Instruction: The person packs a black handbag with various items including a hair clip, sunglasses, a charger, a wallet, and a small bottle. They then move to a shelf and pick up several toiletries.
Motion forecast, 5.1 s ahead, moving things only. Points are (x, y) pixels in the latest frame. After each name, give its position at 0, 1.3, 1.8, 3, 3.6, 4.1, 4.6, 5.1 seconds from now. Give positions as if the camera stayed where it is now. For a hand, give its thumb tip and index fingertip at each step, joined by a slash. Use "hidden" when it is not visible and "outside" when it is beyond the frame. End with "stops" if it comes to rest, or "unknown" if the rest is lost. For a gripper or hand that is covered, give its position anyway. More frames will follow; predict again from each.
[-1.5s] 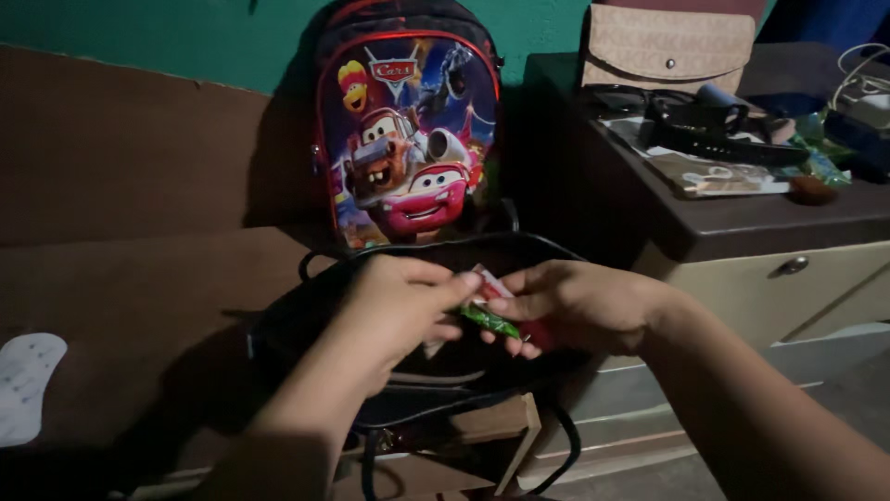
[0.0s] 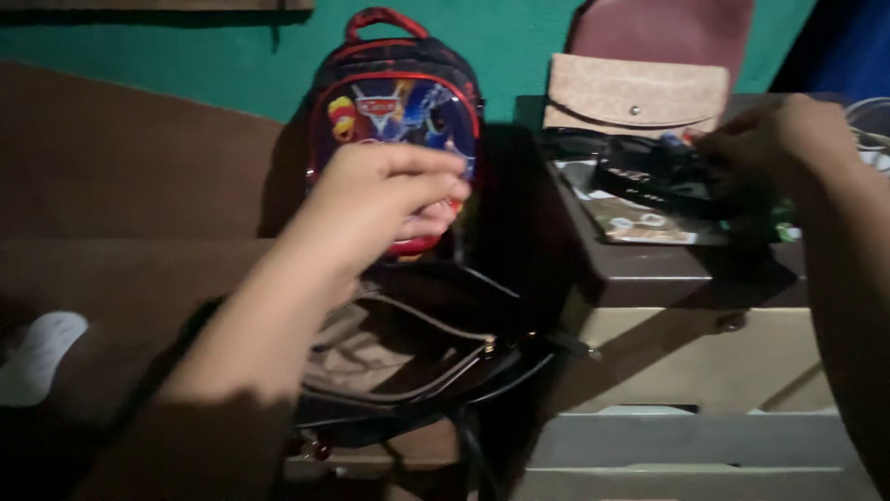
black handbag: (410, 355) (416, 338) (407, 340) (390, 325) (399, 335) (409, 350) (404, 338) (394, 339)
left hand: (449, 179)/(461, 170) (455, 354)/(466, 352) (473, 348)/(468, 346) (502, 331)/(493, 318) (458, 344)/(461, 334) (282, 334)/(283, 332) (529, 329)/(539, 321) (535, 341)/(530, 323)
right hand: (697, 147)/(731, 141) (540, 344)/(523, 328) (503, 342)/(510, 320) (491, 325)/(497, 324) (505, 336)/(503, 318) (515, 326)/(510, 319) (603, 338)/(595, 338) (545, 329)/(573, 344)

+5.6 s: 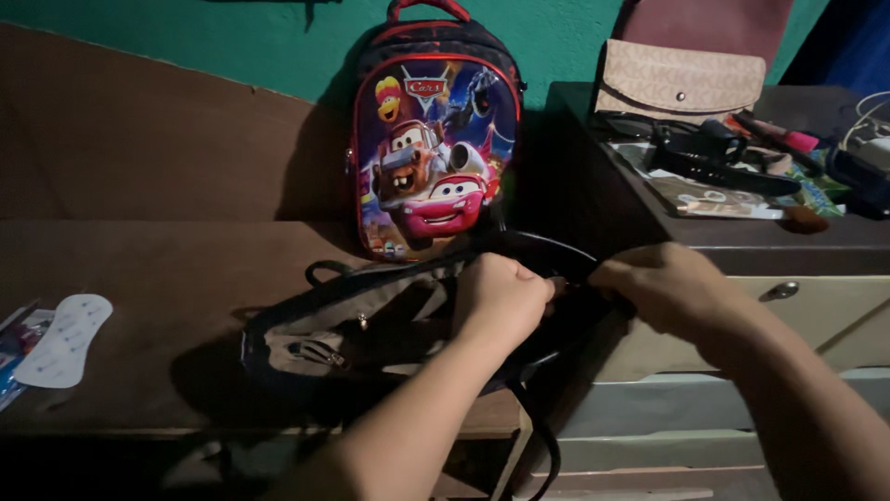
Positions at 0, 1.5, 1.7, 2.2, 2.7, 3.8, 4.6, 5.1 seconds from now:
black handbag: (424, 331) (433, 291) (468, 298) (444, 275) (427, 277) (417, 301) (427, 290) (452, 313)
left hand: (552, 285)/(538, 305) (268, 208)/(257, 221) (384, 224)/(342, 193) (419, 200)/(395, 177) (400, 200)/(386, 168) (310, 238)/(277, 227) (348, 248)/(306, 201) (336, 236)/(342, 226)
right hand: (598, 272)/(599, 296) (628, 160)/(627, 190) (598, 200)/(620, 203) (596, 238)/(603, 244) (521, 311)/(531, 331) (568, 239)/(564, 259) (557, 227)/(583, 230) (361, 238)/(383, 228)

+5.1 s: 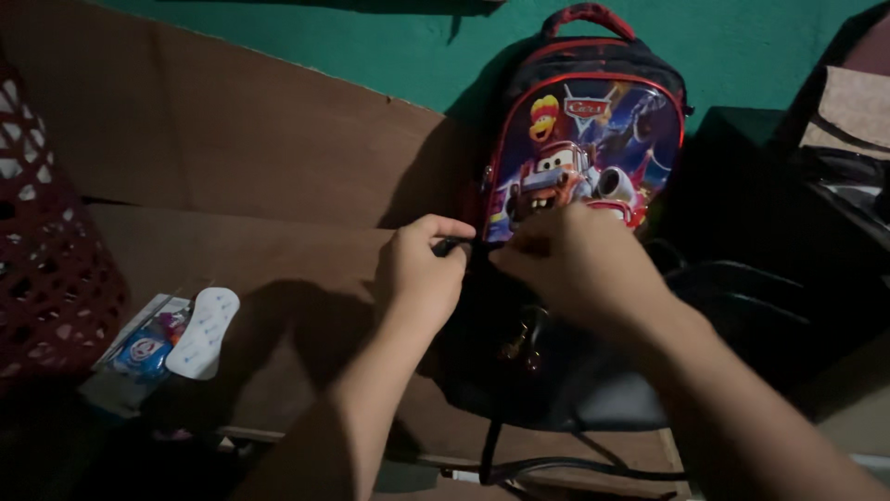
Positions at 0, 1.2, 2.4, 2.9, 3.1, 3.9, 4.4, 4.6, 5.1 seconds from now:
black handbag: (584, 348) (566, 357) (523, 327) (528, 320) (536, 314) (533, 308) (541, 305) (545, 307) (541, 314)
left hand: (461, 253)/(467, 242) (437, 261)/(460, 228) (411, 251)/(444, 260) (398, 257)/(437, 246) (406, 274)/(438, 237) (463, 308)/(458, 223) (507, 259)/(536, 228) (490, 248)/(520, 202) (498, 251)/(520, 210)
right hand: (499, 260)/(517, 250) (475, 293)/(480, 268) (668, 275)/(682, 270) (726, 276)/(742, 272) (769, 270)/(780, 268) (636, 302)/(635, 258) (623, 366)/(580, 342) (631, 399)/(576, 387) (616, 428)/(582, 421)

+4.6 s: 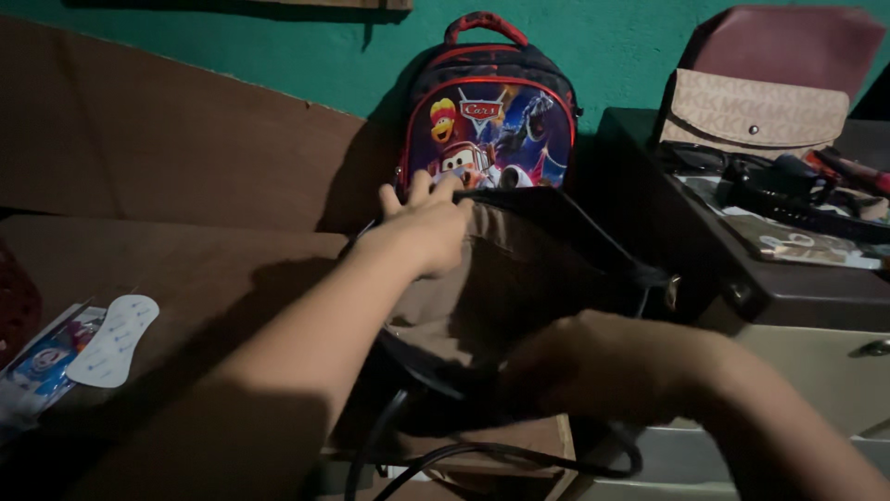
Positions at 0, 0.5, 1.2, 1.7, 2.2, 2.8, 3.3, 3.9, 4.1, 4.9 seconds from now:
black handbag: (501, 313) (498, 321) (503, 317) (511, 317) (501, 305) (499, 318) (484, 290) stops
black wristwatch: (786, 202) (786, 202) (786, 202) (786, 202) (786, 202) (786, 202) (786, 202) (786, 202) (786, 202) (797, 126)
left hand: (431, 256)/(464, 211) (439, 258)/(463, 218) (575, 403)/(541, 394) (514, 416)/(562, 396) (528, 411)/(557, 400) (565, 391)/(566, 362) (733, 270)/(724, 249) (801, 257)/(799, 237) (774, 238)/(785, 224) (776, 144)/(768, 132)
right hand: (547, 405)/(499, 393) (530, 434)/(503, 428) (585, 317)/(568, 280) (601, 327)/(603, 244) (619, 369)/(592, 258) (617, 364)/(601, 274) (805, 318)/(754, 248) outside/(866, 250) outside/(889, 245) outside

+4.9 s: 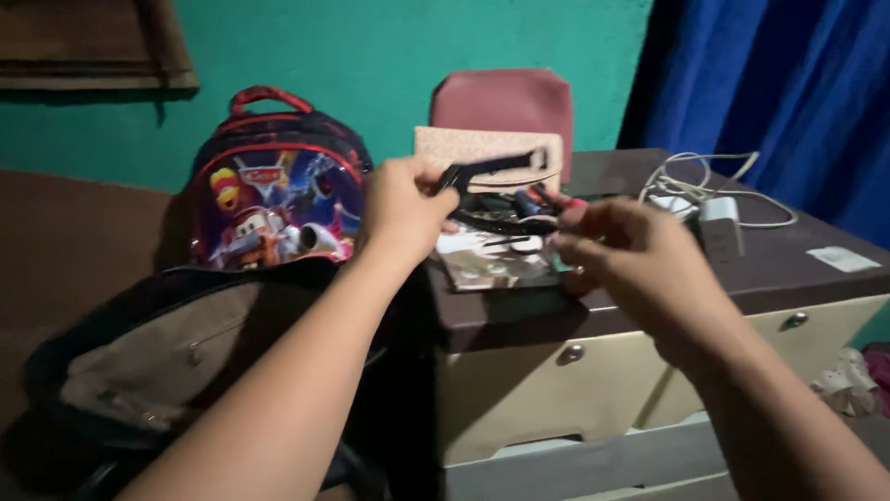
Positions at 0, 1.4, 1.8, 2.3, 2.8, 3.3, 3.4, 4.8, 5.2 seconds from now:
black handbag: (195, 369) (195, 369) (198, 424) (224, 411) (225, 403) (223, 401) (222, 400) (207, 411) (210, 402)
black wristwatch: (466, 178) (244, 334) (223, 333) (221, 368) (167, 383) (216, 379) (259, 353) (250, 412) (250, 457)
left hand: (453, 195)/(451, 185) (211, 352)/(239, 315) (149, 443)/(182, 427) (155, 430)/(179, 420) (147, 410)/(174, 389) (149, 431)/(173, 405) (145, 430)/(161, 410) (213, 431)/(222, 419) (228, 356)/(226, 357)
right hand: (559, 240)/(561, 229) (226, 323)/(229, 335) (185, 379)/(249, 343) (213, 415)/(224, 361) (135, 431)/(183, 406) (206, 409)/(239, 398) (236, 393)/(274, 379) (253, 429)/(240, 405) (245, 493)/(232, 463)

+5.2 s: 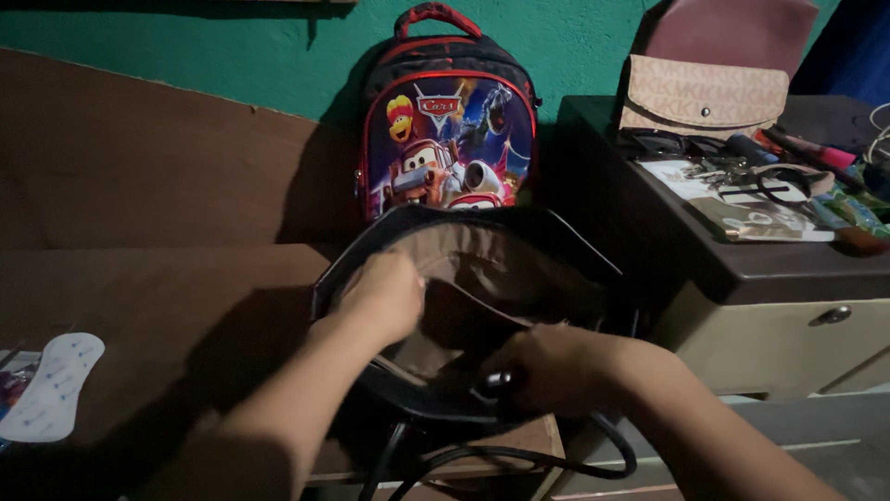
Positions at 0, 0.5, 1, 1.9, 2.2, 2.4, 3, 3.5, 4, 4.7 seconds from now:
black handbag: (466, 327) (472, 332) (464, 342) (431, 322) (433, 317) (433, 323) (456, 317) stops
black wristwatch: (501, 380) (515, 274) (456, 313) hidden hidden hidden hidden hidden hidden hidden
pink card of hair clips: (751, 192) (751, 192) hidden hidden (560, 185) (452, 271) hidden hidden hidden hidden
beige hair tie: (795, 181) (795, 181) (795, 181) (795, 181) (795, 181) (795, 181) (782, 167) (843, 134) (629, 197) hidden
left hand: (418, 282)/(409, 283) (416, 351)/(444, 326) (433, 359)/(423, 349) (403, 327)/(405, 290) (401, 323)/(402, 270) (392, 329)/(396, 269) (476, 249)/(483, 231) (667, 207)/(665, 190) (532, 189)/(540, 189) (610, 183)/(608, 179)
right hand: (508, 411)/(469, 383) (492, 317)/(501, 311) (484, 363)/(462, 345) (765, 138)/(775, 120) (611, 188)/(599, 182) (471, 265)/(469, 256) (731, 171)/(744, 148) (783, 168)/(791, 147) (595, 210)/(577, 202) (655, 205)/(650, 199)

